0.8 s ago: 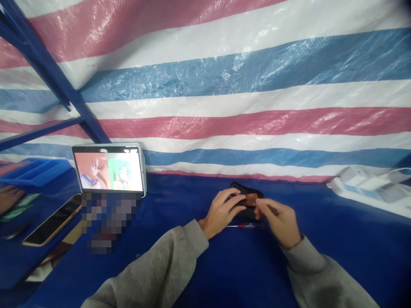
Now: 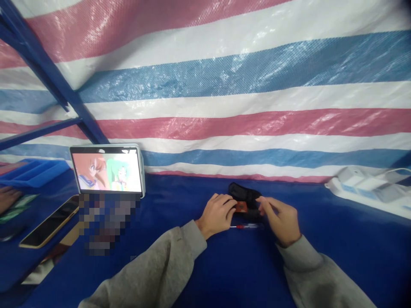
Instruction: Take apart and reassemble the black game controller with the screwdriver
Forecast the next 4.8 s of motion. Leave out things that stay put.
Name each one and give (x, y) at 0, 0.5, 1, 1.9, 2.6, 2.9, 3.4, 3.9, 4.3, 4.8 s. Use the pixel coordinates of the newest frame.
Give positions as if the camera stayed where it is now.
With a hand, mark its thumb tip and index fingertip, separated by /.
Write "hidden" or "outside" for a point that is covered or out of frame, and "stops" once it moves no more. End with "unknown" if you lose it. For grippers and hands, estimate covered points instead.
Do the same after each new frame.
black mouse top cover: (244, 192) (244, 192) (245, 193) (255, 190) (249, 200) (248, 200) (244, 206) stops
left hand: (234, 208)/(238, 205) (236, 209)/(242, 206) (237, 210)/(239, 207) (239, 207)/(238, 189) (242, 211)/(238, 188) (244, 213)/(239, 190) (241, 220)/(241, 191) stops
right hand: (262, 199)/(257, 205) (260, 199)/(257, 205) (259, 202)/(255, 195) (265, 195)/(264, 193) (265, 194)/(259, 202) (252, 212)/(252, 192) (250, 214)/(245, 197) (249, 214)/(243, 198) stops

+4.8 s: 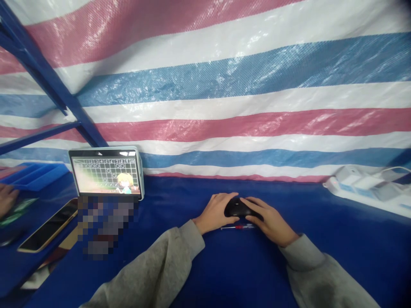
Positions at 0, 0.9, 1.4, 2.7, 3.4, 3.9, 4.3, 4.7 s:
black mouse body: (241, 212) (241, 213) (240, 212) (240, 206) (237, 202) (233, 208) stops
red and clear screwdriver: (241, 228) (241, 228) (241, 228) (242, 227) (245, 205) (249, 198) stops
left hand: (239, 220)/(240, 195) (239, 220)/(240, 196) (239, 219)/(239, 195) (240, 210)/(241, 197) (230, 198)/(234, 200) (231, 198)/(232, 199) (231, 198)/(232, 200) (226, 195)/(230, 195)
right hand: (248, 214)/(240, 199) (247, 214)/(240, 200) (247, 214)/(240, 200) (250, 221)/(256, 220) (257, 205)/(255, 202) (264, 199)/(262, 197) stops

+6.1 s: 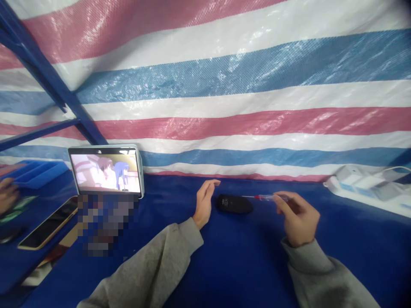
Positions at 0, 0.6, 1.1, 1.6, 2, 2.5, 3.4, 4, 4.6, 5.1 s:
black mouse body: (234, 204) (234, 204) (227, 200) (221, 197) (216, 193) (217, 193) (233, 199) stops
red and clear screwdriver: (263, 197) (263, 194) (259, 192) (246, 199) (249, 194) (243, 198) (258, 200) stops
left hand: (213, 183)/(220, 184) (227, 193)/(229, 187) (229, 208)/(237, 198) (222, 202)/(227, 189) (219, 198)/(220, 185) (218, 198)/(219, 184) (241, 207)/(241, 197) (238, 202)/(237, 201) stops
right hand: (275, 196)/(275, 196) (274, 196)/(275, 193) (266, 194)/(268, 190) (253, 201)/(252, 198) (257, 198)/(258, 193) (252, 203)/(251, 197) (274, 201)/(273, 197) (272, 202)/(270, 198) (272, 202)/(271, 198) (275, 201)/(273, 197)

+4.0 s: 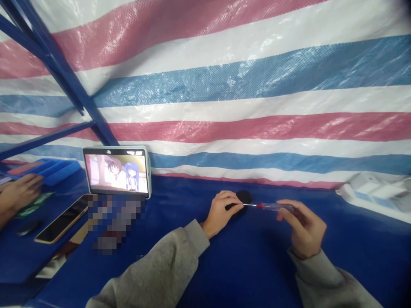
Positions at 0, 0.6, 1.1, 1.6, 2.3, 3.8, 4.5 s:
black mouse body: (240, 200) (239, 200) (239, 200) (239, 201) (240, 201) (240, 201) (249, 207)
red and clear screwdriver: (264, 206) (264, 206) (266, 205) (266, 206) (266, 208) (272, 204) (273, 193)
left hand: (245, 206)/(244, 206) (245, 206)/(244, 205) (242, 205)/(243, 206) (243, 207)/(244, 207) (244, 207)/(244, 208) (244, 207)/(242, 197) (246, 214)/(252, 204)
right hand: (280, 208)/(279, 203) (281, 208)/(279, 204) (284, 207)/(282, 202) (284, 207)/(282, 202) (283, 210)/(281, 207) (282, 200)/(278, 200) (273, 193)/(278, 179)

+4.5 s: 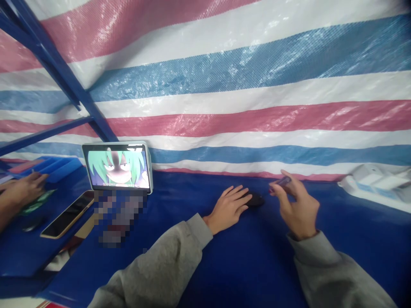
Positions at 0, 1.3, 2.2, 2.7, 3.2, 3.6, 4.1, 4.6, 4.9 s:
black mouse body: (251, 200) hidden (256, 203) (255, 203) (245, 207) stops
red and clear screwdriver: (275, 186) (280, 190) (281, 192) (278, 195) (270, 200) (271, 200) (269, 199) stops
right hand: (275, 185)/(281, 172) (278, 189)/(287, 177) (280, 192)/(287, 181) (283, 193)/(296, 181) (274, 200)/(287, 189) (275, 199)/(290, 189) (277, 197)/(291, 188) (274, 191)/(289, 189) (274, 191)/(287, 189)

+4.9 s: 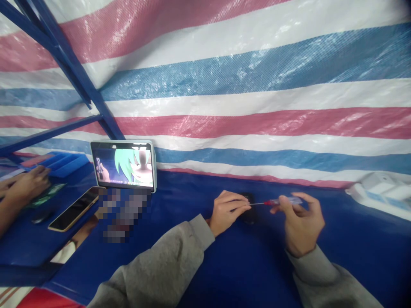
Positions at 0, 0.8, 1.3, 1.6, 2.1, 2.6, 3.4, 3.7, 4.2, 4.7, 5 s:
black mouse body: (247, 210) (247, 210) (254, 213) (257, 209) (257, 208) (257, 208) (259, 208) (259, 208) (261, 209) (263, 209) (268, 209)
red and clear screwdriver: (272, 202) (277, 203) (292, 202) (297, 202) (288, 202) (283, 201) (282, 199) (283, 199) (284, 199) (287, 199) (290, 200)
left hand: (252, 208)/(251, 208) (252, 208)/(253, 199) (256, 219)/(260, 207) (256, 216)/(259, 205) (255, 215)/(260, 206) (255, 216)/(259, 206) (257, 217)/(260, 206) (254, 216)/(261, 205) (252, 215)/(262, 206) (256, 218)/(264, 208) (260, 217)/(269, 209)
right hand: (279, 195)/(293, 194) (288, 195)/(302, 194) (305, 195)/(325, 190) (308, 196)/(330, 188) (286, 199)/(300, 186) (282, 199)/(291, 187) (284, 199)/(289, 188) (287, 200)/(293, 185) (284, 200)/(290, 189) (289, 199)/(293, 187) (296, 199)/(297, 185)

